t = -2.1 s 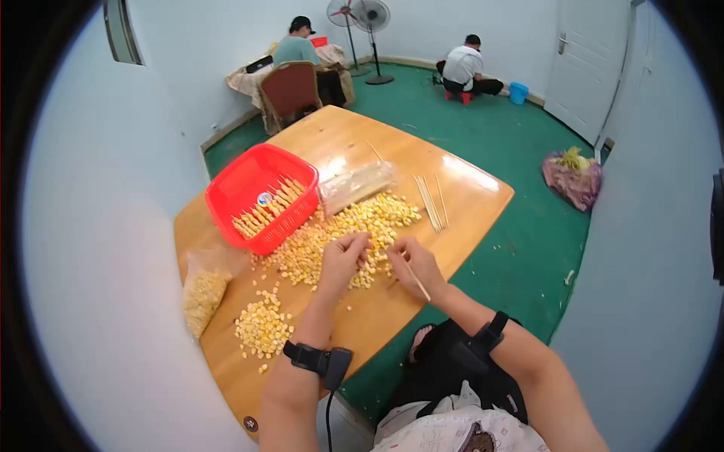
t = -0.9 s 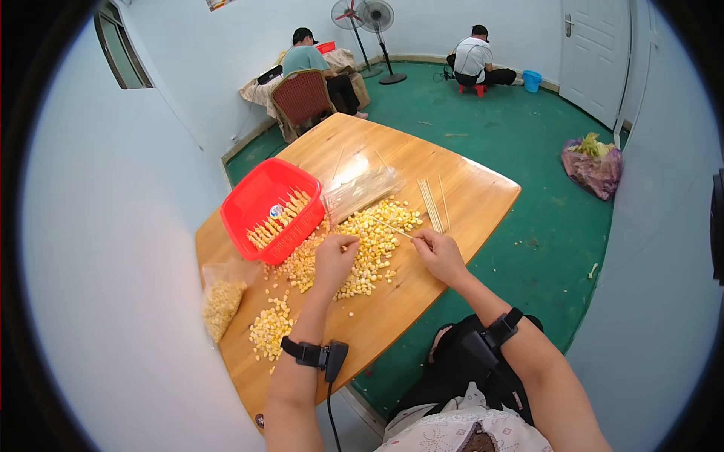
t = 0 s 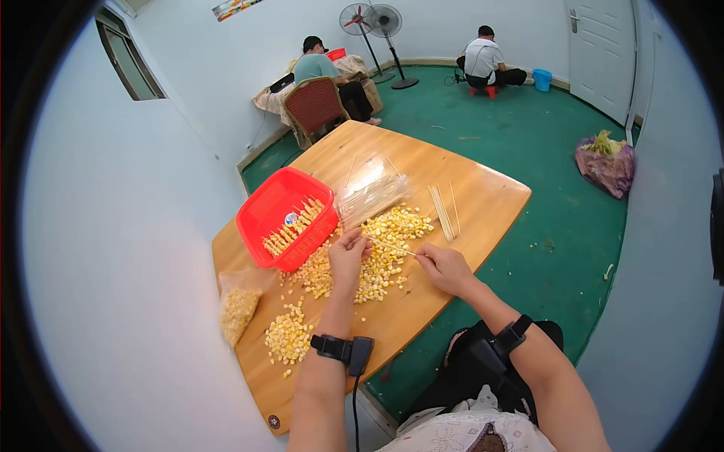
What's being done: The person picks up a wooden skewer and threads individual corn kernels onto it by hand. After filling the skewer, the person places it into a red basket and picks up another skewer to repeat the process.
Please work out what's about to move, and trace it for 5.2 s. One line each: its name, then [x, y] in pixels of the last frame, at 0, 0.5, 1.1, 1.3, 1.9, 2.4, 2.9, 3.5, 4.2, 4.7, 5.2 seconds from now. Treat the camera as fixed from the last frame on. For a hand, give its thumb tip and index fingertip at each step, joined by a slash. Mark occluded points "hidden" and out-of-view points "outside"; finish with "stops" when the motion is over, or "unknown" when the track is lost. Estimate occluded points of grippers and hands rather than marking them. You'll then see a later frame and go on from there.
wooden skewer: [396, 247] [399, 249] [397, 247] [397, 248] [397, 248] [398, 249] [398, 248] [400, 248] [401, 248] [402, 248] [411, 248]
left hand: [363, 237]/[360, 229] [368, 237]/[366, 232] [369, 239]/[367, 233] [369, 239]/[367, 234] [367, 241]/[367, 235] [367, 241]/[368, 234] [369, 240]/[369, 233] [371, 241]/[372, 234] [373, 240]/[374, 234] [375, 241]/[376, 233] [397, 248]/[398, 240]

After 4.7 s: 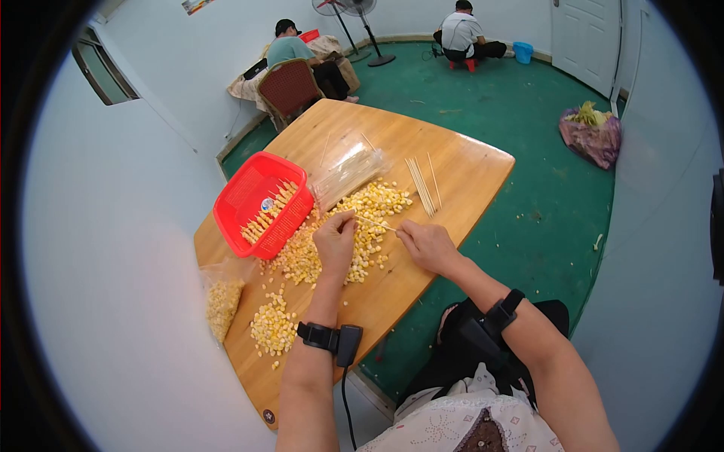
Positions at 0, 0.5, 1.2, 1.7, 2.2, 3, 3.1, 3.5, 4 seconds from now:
wooden skewer: [380, 225] [389, 225] [390, 224] [391, 228] [393, 227] [394, 211] [395, 199] [388, 205] [385, 208]
left hand: [351, 220]/[352, 212] [374, 225]/[375, 218] [376, 225]/[376, 215] [382, 229]/[382, 220] [388, 230]/[389, 222] [369, 223]/[369, 213] [343, 215]/[341, 206] [353, 231]/[352, 225] [358, 232]/[361, 224]
right hand: [400, 234]/[405, 234] [398, 232]/[404, 231] [400, 231]/[405, 230] [400, 235]/[405, 232] [400, 232]/[406, 229] [406, 222]/[411, 224] [412, 217]/[416, 219] [410, 221]/[415, 222] [409, 222]/[413, 224]

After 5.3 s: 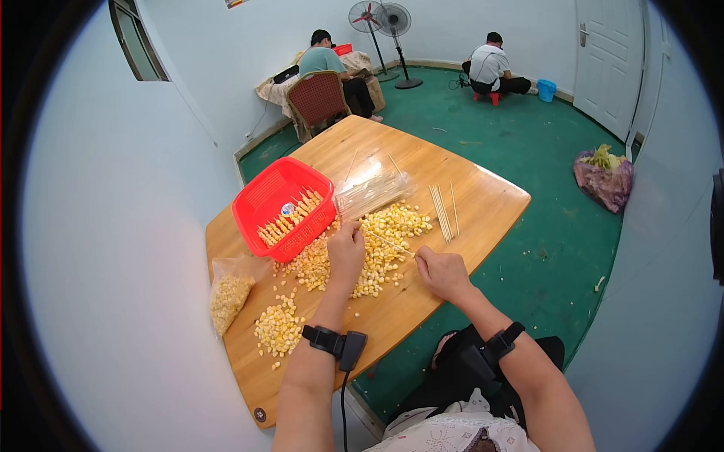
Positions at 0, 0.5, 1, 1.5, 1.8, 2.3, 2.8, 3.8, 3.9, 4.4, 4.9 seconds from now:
wooden skewer: [394, 244] [395, 244] [396, 245] [412, 250] [408, 234] [407, 233] [395, 241] stops
left hand: [357, 230]/[357, 224] [360, 230]/[362, 225] [372, 234]/[373, 228] [409, 254]/[413, 244] [381, 237]/[381, 228] [385, 244]/[389, 237] [361, 231]/[359, 226] stops

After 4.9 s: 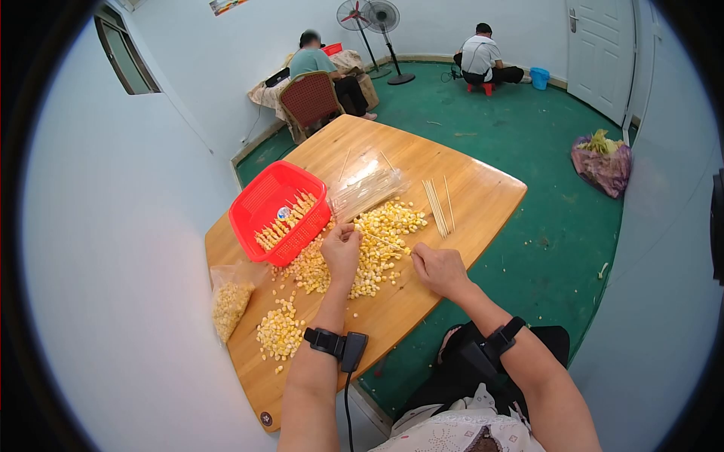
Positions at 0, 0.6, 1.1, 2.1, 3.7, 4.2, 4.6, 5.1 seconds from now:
wooden skewer: [388, 243] [389, 243] [389, 243] [403, 244] [399, 236] [394, 238] [390, 241] [389, 242]
left hand: [354, 230]/[353, 227] [354, 232]/[353, 227] [356, 231]/[357, 226] [402, 249]/[405, 239] [366, 247]/[369, 241] [365, 244]/[365, 242] [347, 224]/[349, 223] [351, 225]/[352, 225]

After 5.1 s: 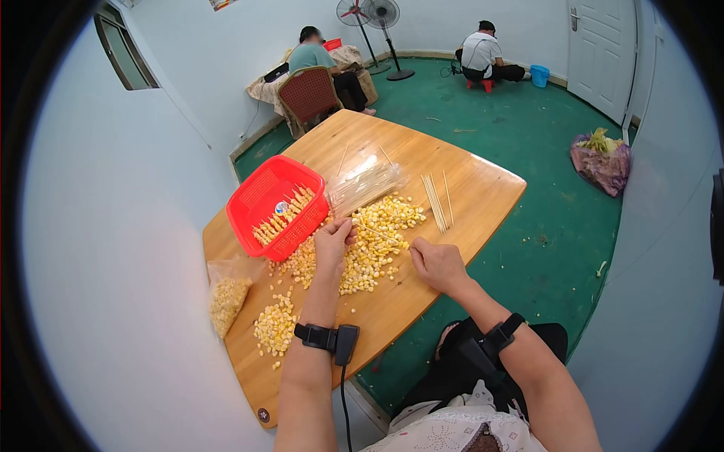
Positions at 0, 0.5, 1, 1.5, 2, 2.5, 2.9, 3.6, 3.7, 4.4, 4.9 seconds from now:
left hand: [349, 220]/[350, 220] [350, 221]/[351, 220] [348, 221]/[349, 220] [350, 221]/[349, 220] [351, 222]/[351, 221] [351, 223]/[351, 221] [349, 226]/[351, 223] [349, 224]/[353, 223] [353, 225]/[358, 225] [397, 237]/[398, 236] [343, 228]/[340, 224]

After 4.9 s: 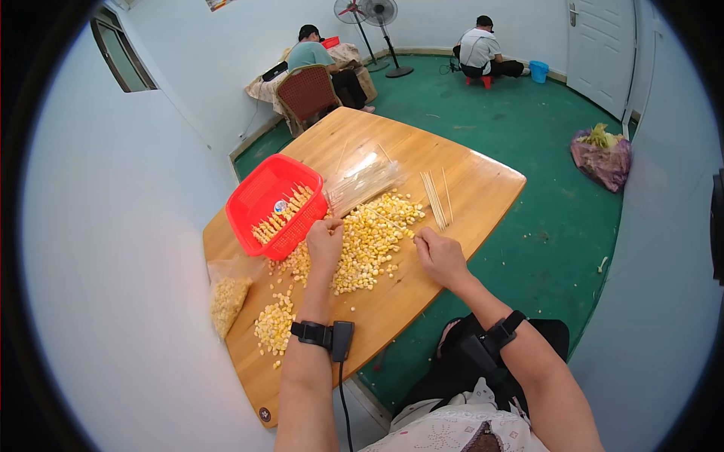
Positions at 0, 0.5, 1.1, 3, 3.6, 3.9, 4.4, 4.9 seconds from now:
left hand: [342, 226]/[338, 221] [344, 224]/[345, 212] [353, 226]/[352, 220] [350, 217]/[350, 217] [352, 217]/[352, 218] [367, 219]/[368, 222] [388, 220]/[388, 226] [350, 231]/[347, 227]

